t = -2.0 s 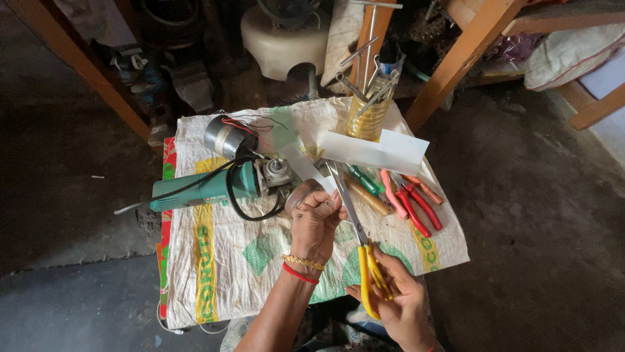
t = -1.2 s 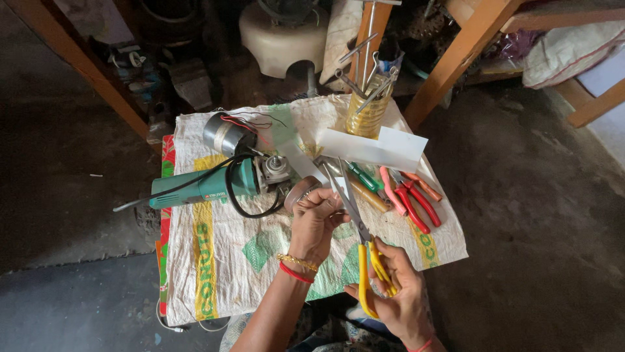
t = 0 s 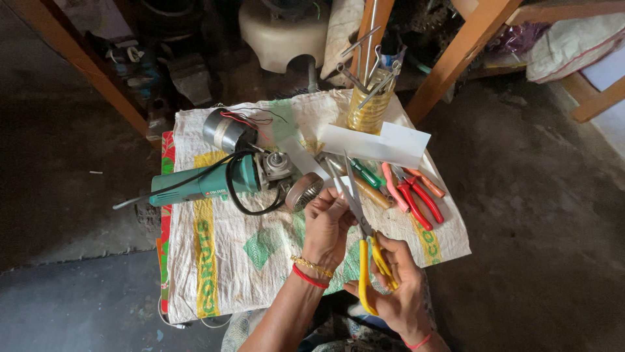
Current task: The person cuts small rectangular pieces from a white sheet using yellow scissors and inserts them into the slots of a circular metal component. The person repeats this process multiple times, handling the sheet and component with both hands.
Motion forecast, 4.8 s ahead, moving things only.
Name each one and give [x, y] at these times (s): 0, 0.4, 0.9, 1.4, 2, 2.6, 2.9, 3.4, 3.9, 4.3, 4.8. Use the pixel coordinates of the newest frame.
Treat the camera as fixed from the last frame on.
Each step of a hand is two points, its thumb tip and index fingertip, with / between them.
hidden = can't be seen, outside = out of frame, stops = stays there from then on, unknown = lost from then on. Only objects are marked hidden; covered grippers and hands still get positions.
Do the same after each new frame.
yellow-handled scissors: [365, 229] [367, 232] [367, 230] [363, 221] [359, 231] [355, 255] [354, 254] [359, 253] [396, 210] [365, 192] [356, 199]
small white sheet piece: [342, 185] [338, 183] [336, 183] [338, 186] [343, 193] [333, 203] [329, 204] [334, 206] [346, 225] [339, 214] [344, 218]
left hand: [345, 194]/[349, 196] [342, 191]/[347, 195] [341, 192]/[344, 196] [342, 194]/[346, 197] [345, 201]/[348, 200] [339, 211]/[336, 213] [334, 210]/[332, 212] [340, 214]/[337, 219] [353, 229]/[352, 233] [343, 224]/[339, 217] [339, 224]/[339, 221]
right hand: [353, 285]/[370, 242] [361, 285]/[370, 249] [354, 288]/[369, 245] [344, 279]/[362, 239] [339, 285]/[367, 235] [346, 297]/[364, 247] [361, 284]/[363, 251] [346, 302]/[366, 249] [389, 238]/[395, 215] [362, 221]/[373, 196] [359, 227]/[365, 196]

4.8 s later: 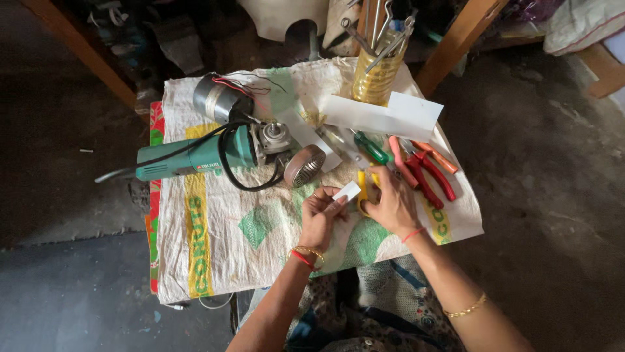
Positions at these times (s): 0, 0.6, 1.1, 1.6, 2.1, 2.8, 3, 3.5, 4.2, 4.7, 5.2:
yellow-handled scissors: [361, 164] [353, 188] [364, 189] stops
small white sheet piece: [347, 193] [342, 195] [334, 186] [321, 174] [321, 177] [318, 175] [318, 173] [320, 173] hidden hidden hidden
left hand: [342, 199]/[342, 195] [335, 197]/[336, 192] [324, 187]/[330, 184] [300, 194]/[278, 169] [305, 184]/[289, 177] stops
right hand: [362, 202]/[370, 169] [362, 215]/[363, 187] [344, 188]/[341, 180] [331, 180]/[332, 176] [327, 184]/[330, 177] [328, 181]/[327, 178] [328, 181]/[329, 180] [331, 180]/[330, 180] [325, 178]/[325, 175] [320, 181]/[321, 171] [323, 180]/[323, 176]

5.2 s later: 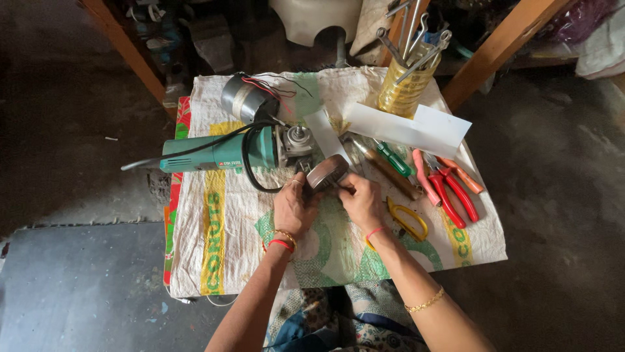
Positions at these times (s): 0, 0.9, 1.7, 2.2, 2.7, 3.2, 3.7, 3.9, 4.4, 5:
left hand: [319, 195]/[305, 186] [326, 205]/[310, 153] [324, 193]/[306, 160] [322, 191]/[307, 166] [320, 194]/[311, 160] [320, 194]/[309, 162] [319, 196]/[310, 171] [317, 195]/[303, 167] [317, 195]/[303, 167] [318, 194]/[299, 164]

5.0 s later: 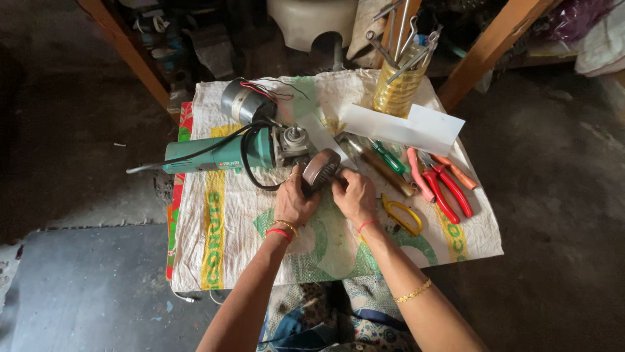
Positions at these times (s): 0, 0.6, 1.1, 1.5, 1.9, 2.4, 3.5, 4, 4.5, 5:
right hand: [332, 180]/[335, 178] [333, 183]/[336, 180] [333, 179]/[335, 174] [336, 182]/[336, 178] [336, 182]/[333, 173] [337, 183]/[337, 178] [349, 174]/[348, 173] [349, 172]/[348, 170] [345, 178]/[343, 174] [332, 187]/[337, 184]

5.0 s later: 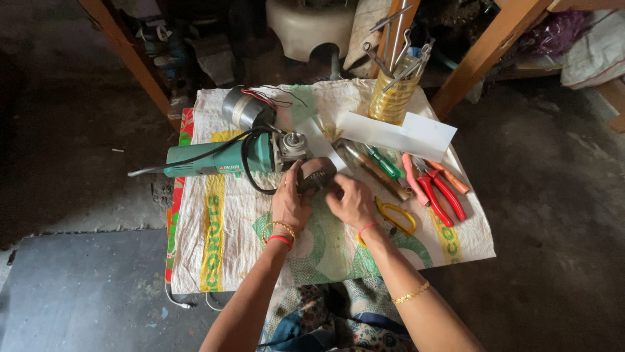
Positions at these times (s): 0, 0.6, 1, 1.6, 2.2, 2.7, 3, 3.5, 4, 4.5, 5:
yellow-handled scissors: [374, 199] [374, 199] [374, 199] [374, 199] [377, 214] [380, 229] [377, 233] [362, 227] [361, 230] stops
small white sheet piece: hidden hidden [340, 190] [344, 200] [350, 201] [349, 199] [346, 200] [345, 202] [343, 204] [345, 209] [348, 213]
left hand: [307, 191]/[297, 159] [307, 182]/[298, 160] [308, 186]/[291, 164] [347, 196]/[346, 203] [350, 202]/[350, 204] [348, 200]/[348, 203] [345, 199]/[346, 203] [345, 202]/[346, 207] [345, 205]/[345, 208] [348, 210]/[347, 213] [350, 213]/[349, 215]
right hand: [330, 191]/[335, 188] [330, 193]/[328, 189] [345, 204]/[347, 207] [363, 225]/[374, 208] [377, 250]/[389, 222] [392, 268]/[393, 238] [379, 283]/[384, 246] [358, 275]/[371, 242] [368, 270]/[369, 244] [366, 273]/[368, 249] [363, 269]/[366, 248]

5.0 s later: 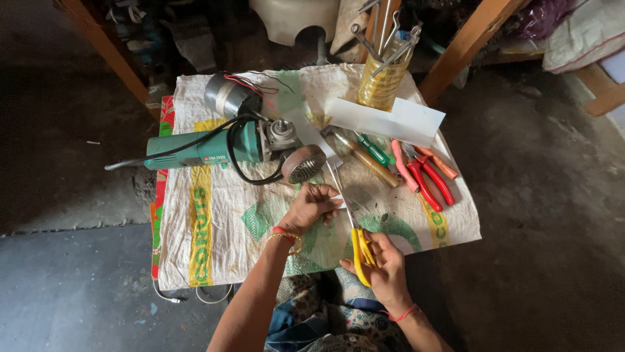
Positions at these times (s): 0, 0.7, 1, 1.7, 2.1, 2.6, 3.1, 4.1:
yellow-handled scissors: [353, 221] [352, 217] [352, 215] [366, 181] stops
small white sheet piece: [338, 201] [341, 203] [342, 204] [340, 187] [342, 194] [342, 190] stops
left hand: [340, 202]/[340, 204] [341, 199]/[338, 206] [342, 199]/[342, 205] [335, 196]/[340, 172] [340, 199]/[344, 188] [339, 197]/[341, 185] [334, 189]/[333, 184] [336, 191]/[341, 189]
right hand: [354, 257]/[357, 237] [353, 254]/[358, 235] [358, 250]/[359, 232] [378, 214]/[378, 187] [349, 192]/[349, 188] [353, 189]/[355, 194] [353, 193]/[353, 197] [374, 189]/[377, 178]

